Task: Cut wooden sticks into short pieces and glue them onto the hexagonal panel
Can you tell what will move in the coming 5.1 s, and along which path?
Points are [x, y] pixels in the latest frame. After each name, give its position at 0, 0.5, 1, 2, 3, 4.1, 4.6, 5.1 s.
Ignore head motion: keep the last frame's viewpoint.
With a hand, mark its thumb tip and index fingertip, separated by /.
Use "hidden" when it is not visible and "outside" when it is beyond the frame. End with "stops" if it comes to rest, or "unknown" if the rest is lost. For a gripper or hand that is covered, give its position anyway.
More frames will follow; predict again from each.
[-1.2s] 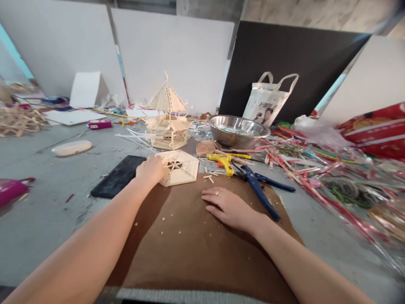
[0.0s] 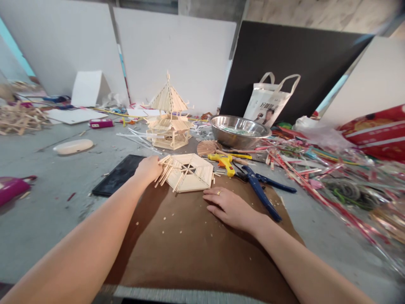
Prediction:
pile of short wooden sticks: [165, 170] [163, 166] [157, 165] [155, 175] [156, 171] stops
small bunch of thin wooden sticks: hidden hidden hidden hidden [206, 187] [212, 195] stops
left hand: [161, 164]/[160, 165] [182, 168]/[177, 157] [179, 173]/[177, 164] [159, 164]/[163, 157] [208, 176]/[211, 171] [165, 199]/[166, 202] [156, 196]/[164, 195] [159, 199]/[161, 203]

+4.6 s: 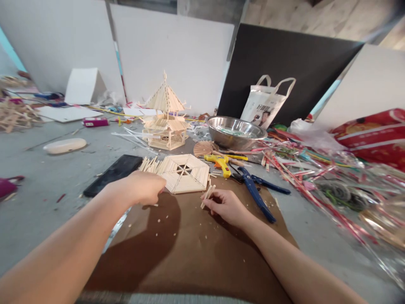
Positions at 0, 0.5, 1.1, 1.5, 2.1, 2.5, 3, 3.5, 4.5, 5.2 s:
left hand: [149, 197]/[157, 196] [152, 200]/[154, 205] [209, 196]/[205, 196] [210, 200]/[208, 202] [209, 201]/[205, 203] [209, 199]/[204, 202] [210, 199]/[206, 204] [213, 199]/[213, 198] [210, 198]/[208, 203] [208, 197]/[201, 205]
right hand: [204, 201]/[202, 201] [205, 201]/[202, 202] [206, 203]/[207, 206] [204, 205]/[203, 208] [204, 205]/[204, 209] [203, 206]/[197, 205] [202, 207]/[196, 205] [201, 208]/[196, 207] [209, 211]/[205, 211] [215, 192]/[210, 191]

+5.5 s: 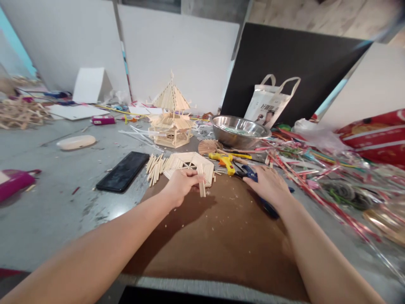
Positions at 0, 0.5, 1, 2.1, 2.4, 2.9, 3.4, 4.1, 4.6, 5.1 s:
small bunch of thin wooden sticks: [201, 180] [198, 177] [199, 178] [199, 171] [201, 171] [200, 172] [199, 171] [197, 171] [201, 178] [202, 185]
blue-handled cutters: [252, 176] hidden hidden [228, 175] [221, 177] [218, 180] [218, 181] [217, 181] [221, 177] [263, 164]
left hand: [208, 176]/[206, 180] [204, 173]/[202, 175] [204, 177]/[197, 187] [198, 173]/[199, 170] [199, 176]/[200, 172] [201, 178]/[198, 181] [202, 180]/[200, 181] [202, 179]/[199, 183] [202, 179]/[197, 188] [209, 180]/[206, 185]

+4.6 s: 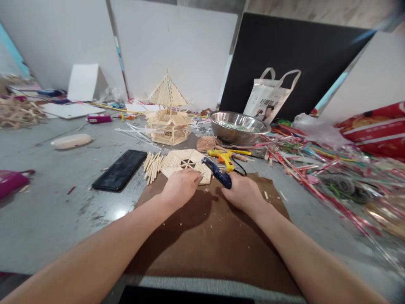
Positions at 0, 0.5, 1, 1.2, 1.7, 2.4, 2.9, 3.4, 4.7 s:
small bunch of thin wooden sticks: [199, 175] [200, 182] [203, 185] [205, 188] [208, 193] [209, 194] [210, 194] [211, 194] [205, 182]
blue-handled cutters: [220, 174] [262, 159] [256, 170] [261, 177] stops
left hand: [200, 176]/[195, 185] [207, 177]/[204, 182] [209, 183]/[208, 187] [211, 187]/[210, 191] [212, 192]/[210, 199] [215, 194]/[210, 201] [213, 194]/[209, 202] [210, 194]/[207, 203] [210, 176]/[208, 185]
right hand: [224, 186]/[227, 179] [253, 165]/[272, 164] [245, 167]/[247, 162] [221, 178]/[214, 177] [214, 186]/[210, 185] [212, 190]/[213, 190] [211, 191]/[211, 184] [210, 192]/[213, 190] [209, 188]/[208, 187]

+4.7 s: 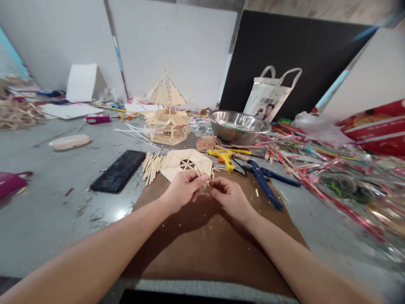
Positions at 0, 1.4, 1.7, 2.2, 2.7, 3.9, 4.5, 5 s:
small bunch of thin wooden sticks: [204, 182] [208, 188] [205, 187] [205, 188] [206, 187] [208, 188] [208, 189] [210, 186]
left hand: [208, 177]/[207, 186] [213, 192]/[206, 200] [210, 190]/[206, 196] [208, 190]/[203, 198] [207, 190]/[203, 198] [209, 191]/[206, 196] [209, 188]/[205, 195] [211, 185]/[204, 198]
right hand: [208, 189]/[207, 188] [202, 200]/[199, 199] [202, 199]/[199, 201] [208, 195]/[205, 200] [205, 199]/[201, 200] [204, 199]/[203, 204] [203, 197]/[200, 202] [206, 196]/[207, 205]

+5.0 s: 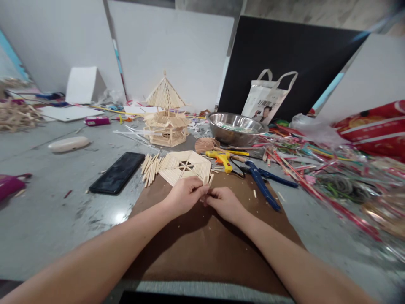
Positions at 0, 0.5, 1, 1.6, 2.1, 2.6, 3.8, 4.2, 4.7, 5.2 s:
small bunch of thin wooden sticks: [208, 187] [205, 191] [204, 191] [204, 191] [200, 190] [197, 186] [195, 183] stops
blue-handled cutters: [258, 178] [258, 178] [258, 178] [258, 178] [258, 178] [260, 178] [273, 176] stops
yellow hot glue gun: [221, 158] [221, 158] [221, 158] [221, 158] [221, 158] [221, 158] [239, 138] [236, 158] [235, 163] [231, 166]
left hand: [208, 186]/[202, 199] [207, 186]/[200, 196] [207, 183]/[201, 193] [205, 185]/[199, 195] [199, 177]/[201, 174] [198, 175]/[201, 176] [197, 172]/[197, 177] stops
right hand: [204, 196]/[205, 206] [203, 195]/[204, 205] [203, 197]/[204, 206] [204, 196]/[205, 203] [215, 186]/[222, 194] [255, 180]/[265, 182] [232, 154]/[233, 154] [228, 174]/[227, 167] [225, 174]/[225, 171] [225, 173]/[224, 171]

